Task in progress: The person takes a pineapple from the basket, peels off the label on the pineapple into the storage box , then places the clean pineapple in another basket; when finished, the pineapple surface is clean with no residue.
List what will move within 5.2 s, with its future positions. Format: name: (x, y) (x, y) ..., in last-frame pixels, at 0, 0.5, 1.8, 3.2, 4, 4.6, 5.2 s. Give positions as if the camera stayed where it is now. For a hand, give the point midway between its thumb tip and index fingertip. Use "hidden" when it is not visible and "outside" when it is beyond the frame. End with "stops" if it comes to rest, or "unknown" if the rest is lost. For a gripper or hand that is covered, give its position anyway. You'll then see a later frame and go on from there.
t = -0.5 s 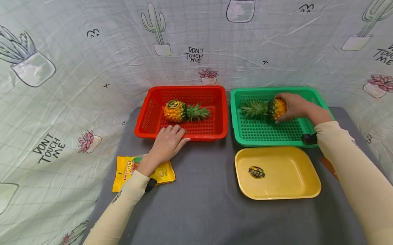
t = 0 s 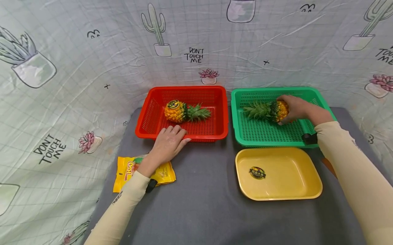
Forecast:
right hand: (277, 111) (277, 112) (259, 106) (199, 109) (187, 105) (186, 110) (185, 112)

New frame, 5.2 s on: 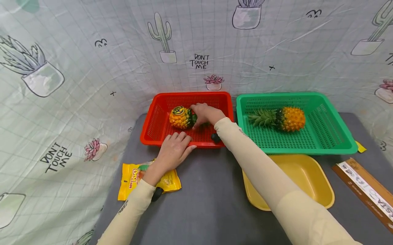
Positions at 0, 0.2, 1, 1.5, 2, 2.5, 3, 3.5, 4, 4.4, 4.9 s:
small pineapple: (188, 118) (187, 118) (188, 119) (188, 118) (188, 115) (190, 112) (192, 116) (197, 120) (203, 135) (208, 153) (209, 170)
round black and gold label: (178, 110) (178, 110) (179, 111) (177, 112) (177, 107) (179, 104) (180, 108) (185, 112) (191, 127) (196, 145) (196, 164)
right hand: (190, 118) (189, 118) (193, 119) (192, 119) (194, 117) (196, 114) (198, 115) (202, 120) (209, 135) (214, 151) (214, 167)

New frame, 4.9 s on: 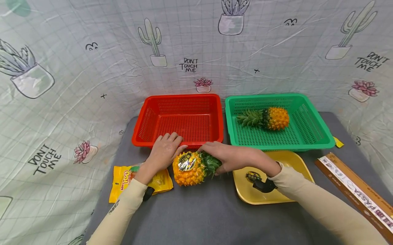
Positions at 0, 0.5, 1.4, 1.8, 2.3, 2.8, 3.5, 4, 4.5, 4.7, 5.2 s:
small pineapple: (199, 167) (198, 176) (195, 182) (196, 181) stops
round black and gold label: (187, 162) (186, 172) (182, 181) (186, 177) stops
left hand: (183, 145) (183, 146) (183, 145) (183, 146) (183, 146) (181, 150) (190, 170) (191, 180) (194, 181) stops
right hand: (205, 165) (205, 174) (202, 179) (202, 178) (202, 178) (202, 179) (202, 179) (202, 178) (202, 178) (202, 178) (199, 174)

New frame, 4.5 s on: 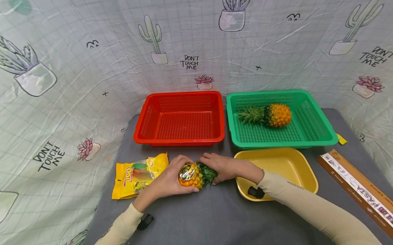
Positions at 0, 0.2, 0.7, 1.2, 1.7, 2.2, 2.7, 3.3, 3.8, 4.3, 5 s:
round black and gold label: (187, 173) (187, 173) (187, 173) (187, 172) (186, 172) (187, 172) (193, 167) (205, 164) (215, 162) (220, 160) (230, 162)
right hand: (203, 175) (203, 175) (200, 171) (191, 167) (190, 168) (192, 167) (198, 164) (210, 160) (221, 158) (225, 158) (235, 159)

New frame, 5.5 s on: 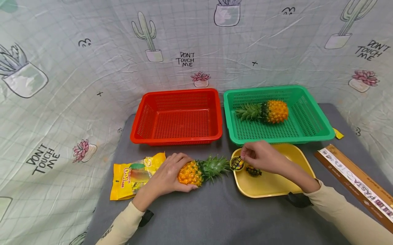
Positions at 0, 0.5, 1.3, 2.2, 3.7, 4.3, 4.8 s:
round black and gold label: (237, 163) (242, 165) (242, 166) (241, 171) hidden hidden hidden
right hand: (241, 159) (247, 161) (247, 164) (243, 164) (212, 160) (200, 168) (200, 172)

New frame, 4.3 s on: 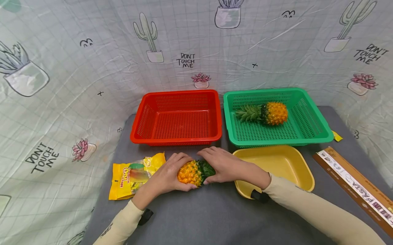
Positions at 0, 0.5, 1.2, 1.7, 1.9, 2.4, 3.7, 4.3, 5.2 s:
small pineapple: (198, 173) (198, 173) (198, 173) (198, 174) (197, 174) (197, 175) (197, 175) (197, 176) (193, 166)
left hand: (194, 175) (194, 175) (194, 175) (193, 175) (190, 170) (174, 141) (178, 142) stops

